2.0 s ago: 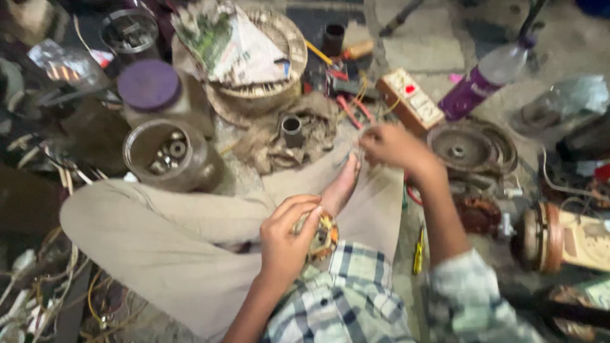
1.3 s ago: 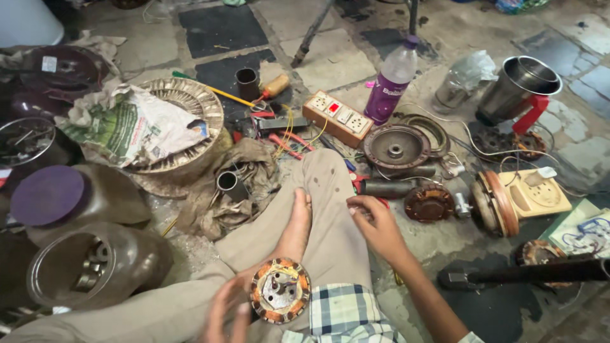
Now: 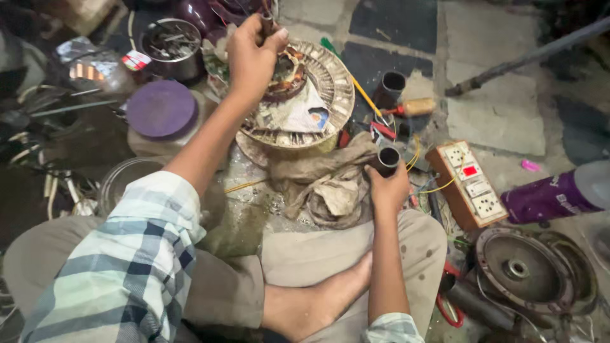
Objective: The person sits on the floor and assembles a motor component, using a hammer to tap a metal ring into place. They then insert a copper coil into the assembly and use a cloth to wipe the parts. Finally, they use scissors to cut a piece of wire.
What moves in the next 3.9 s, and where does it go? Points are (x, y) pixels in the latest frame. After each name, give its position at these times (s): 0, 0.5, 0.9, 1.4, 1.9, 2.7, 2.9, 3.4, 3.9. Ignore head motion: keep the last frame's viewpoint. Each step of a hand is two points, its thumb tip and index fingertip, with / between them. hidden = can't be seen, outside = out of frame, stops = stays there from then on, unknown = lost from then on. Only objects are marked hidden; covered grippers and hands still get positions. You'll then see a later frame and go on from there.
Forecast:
copper-wound stator with shaft: (282, 74) (294, 79) (282, 83) stops
round brown motor cover: (521, 271) (521, 271) (521, 271) (521, 271) (529, 259) (303, 187) (303, 189) stops
short metal pipe: (386, 161) (441, 144) (454, 176) (448, 208) stops
dirty beige rag: (324, 183) (324, 183) (347, 170) (328, 184) (331, 195) (244, 174) stops
left hand: (286, 34)/(280, 34) (282, 60)/(273, 66) (318, 187)/(326, 180) (322, 163)/(307, 139) (307, 180)/(291, 173) (266, 167)/(268, 166) (273, 177)/(268, 166) (305, 202)/(304, 181) (308, 199)/(305, 184)
right hand: (367, 166)/(388, 157) (416, 149)/(452, 149) (442, 175)/(461, 173) (544, 252)/(582, 269) (555, 274)/(583, 289) (325, 179)/(335, 168) (329, 182)/(337, 171) (333, 178)/(338, 174) (335, 180)/(340, 173)

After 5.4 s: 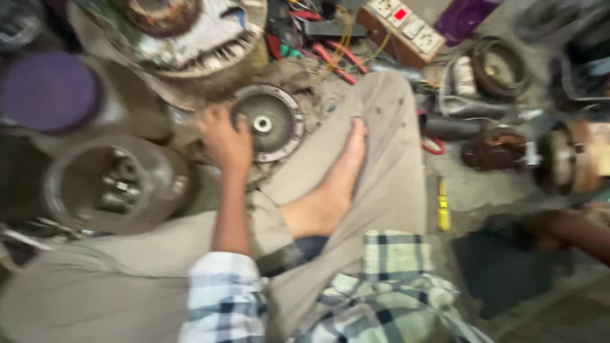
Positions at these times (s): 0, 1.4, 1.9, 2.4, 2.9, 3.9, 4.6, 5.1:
metal-handled hammer: (519, 231) (289, 79) (297, 81) (297, 87) (290, 87) (303, 90) (301, 56) (299, 60)
left hand: (243, 117)/(230, 103) (220, 109)/(218, 108) (212, 106)/(220, 110) (216, 106)/(218, 108) stops
right hand: (525, 254)/(530, 251) (279, 103)/(270, 91) (290, 103)/(279, 89) (288, 100)/(284, 89) (279, 103)/(282, 90) (289, 108)/(291, 97) (291, 74)/(292, 61) (292, 77)/(287, 64)

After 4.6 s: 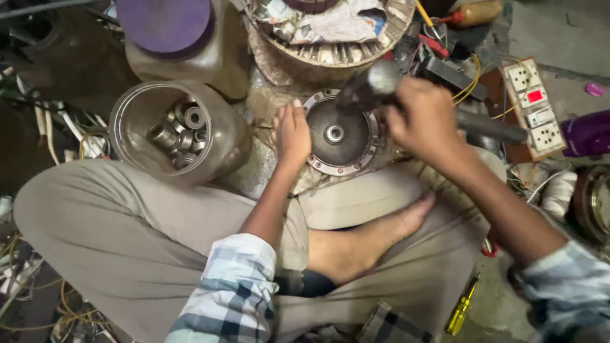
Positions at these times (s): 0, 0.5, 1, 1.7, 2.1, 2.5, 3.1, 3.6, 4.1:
round brown motor cover: (336, 133) (337, 132) (336, 135) (334, 137) (334, 132) (335, 131) (343, 138) (370, 145) (426, 233)
metal-handled hammer: (412, 103) (407, 105) (411, 108) (407, 111) (406, 105) (385, 132) (446, 91) (457, 115) (457, 115)
left hand: (297, 106)/(294, 104) (299, 108)/(298, 106) (299, 108)/(301, 107) (296, 112)/(297, 111) (296, 106)/(296, 103) (297, 108)/(299, 107) (318, 112)/(310, 113) (343, 126)/(331, 118) outside/(519, 320)
right hand: (392, 115)/(400, 103) (390, 117)/(392, 103) (391, 121)/(402, 112) (386, 128)/(389, 111) (384, 115)/(395, 105) (367, 142)/(371, 133) (427, 97)/(438, 71) (368, 183)/(368, 155) (412, 245)/(419, 235)

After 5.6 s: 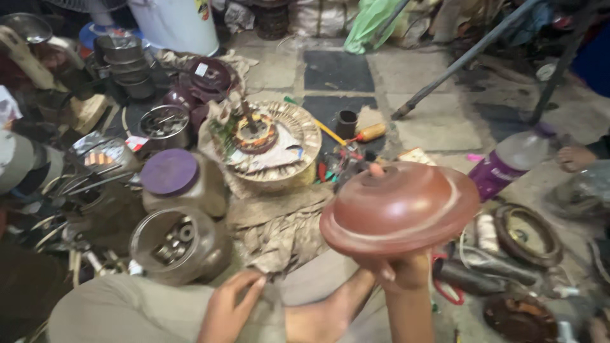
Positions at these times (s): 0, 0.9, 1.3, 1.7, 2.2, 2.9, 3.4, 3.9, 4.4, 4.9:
copper-wound stator with shaft: (254, 133) (254, 133) (254, 133) (254, 133) (254, 133) (254, 133) (254, 133) (254, 130) (258, 124) outside
round brown motor cover: (398, 208) (308, 223) (300, 226) (295, 223) (297, 222) (297, 226) (302, 224) (309, 225) (306, 218) (330, 232)
metal-handled hammer: (379, 185) (379, 185) (374, 182) (371, 177) (329, 204) (322, 207) (361, 186) (369, 186) stops
left hand: (261, 284)/(260, 277) (266, 206)/(273, 211) (275, 221)/(270, 217) (269, 215)/(267, 211) (267, 214)/(268, 209) (263, 213)/(270, 217) (263, 211)/(269, 215) (291, 215)/(285, 212) (287, 212)/(277, 209) (302, 221)/(294, 215)
right hand: (413, 229)/(376, 191) (301, 235)/(308, 232) (360, 188)/(366, 172) (353, 183)/(357, 170) (316, 214)/(308, 202) (302, 213)/(303, 205) (351, 164)/(349, 159) (261, 103)/(265, 95) (282, 96)/(280, 96) (363, 309)/(361, 326)

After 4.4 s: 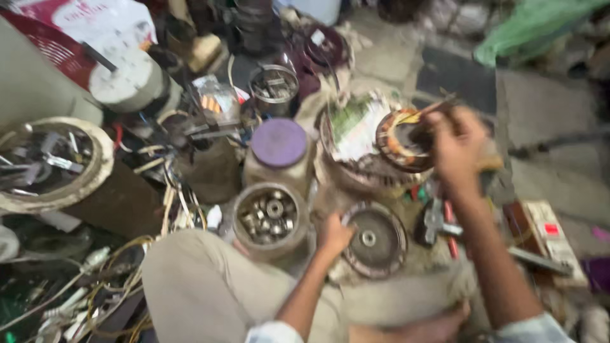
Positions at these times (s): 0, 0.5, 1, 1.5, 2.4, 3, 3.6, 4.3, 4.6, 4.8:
copper-wound stator with shaft: (408, 139) outside outside outside outside outside outside outside outside outside
round brown motor cover: (372, 239) (414, 280) (408, 334) outside outside outside outside outside outside outside
left hand: (354, 224)/(345, 215) (386, 252)/(381, 242) (370, 330)/(365, 318) outside/(373, 341) outside outside/(396, 336) outside outside outside outside
right hand: (433, 113)/(430, 111) outside outside outside outside outside outside outside outside outside

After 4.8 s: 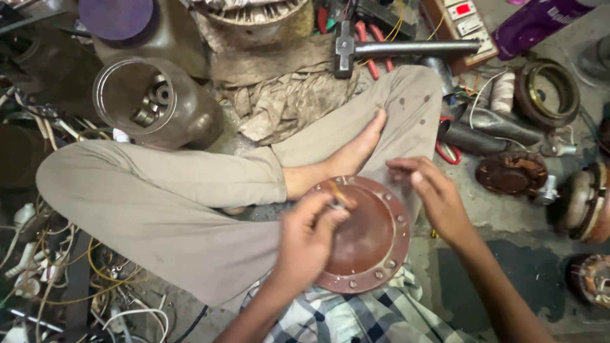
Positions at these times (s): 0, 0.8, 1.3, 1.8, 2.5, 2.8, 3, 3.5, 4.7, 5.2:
copper-wound stator with shaft: (337, 202) (297, 103) (282, 96) (291, 107) (298, 130) (295, 135) (312, 137) (329, 140) (350, 113) (345, 105)
round brown motor cover: (356, 233) (300, 104) (290, 97) (299, 103) (308, 123) (298, 125) (312, 127) (325, 138) (386, 104) (381, 97)
left hand: (340, 206)/(347, 202) (267, 78)/(273, 81) (281, 102)/(258, 71) (288, 119)/(256, 75) (296, 148)/(262, 103) (292, 151)/(255, 106) (294, 139)/(272, 98) (294, 94)/(314, 110) (359, 123)/(352, 119) (354, 113)/(349, 109)
right hand: (411, 176)/(388, 164) (342, 74)/(320, 72) (306, 101)/(316, 60) (312, 114)/(322, 70) (319, 144)/(343, 98) (315, 142)/(336, 98) (340, 129)/(344, 98) (358, 114)/(348, 111) (396, 113)/(361, 115) (385, 115)/(358, 118)

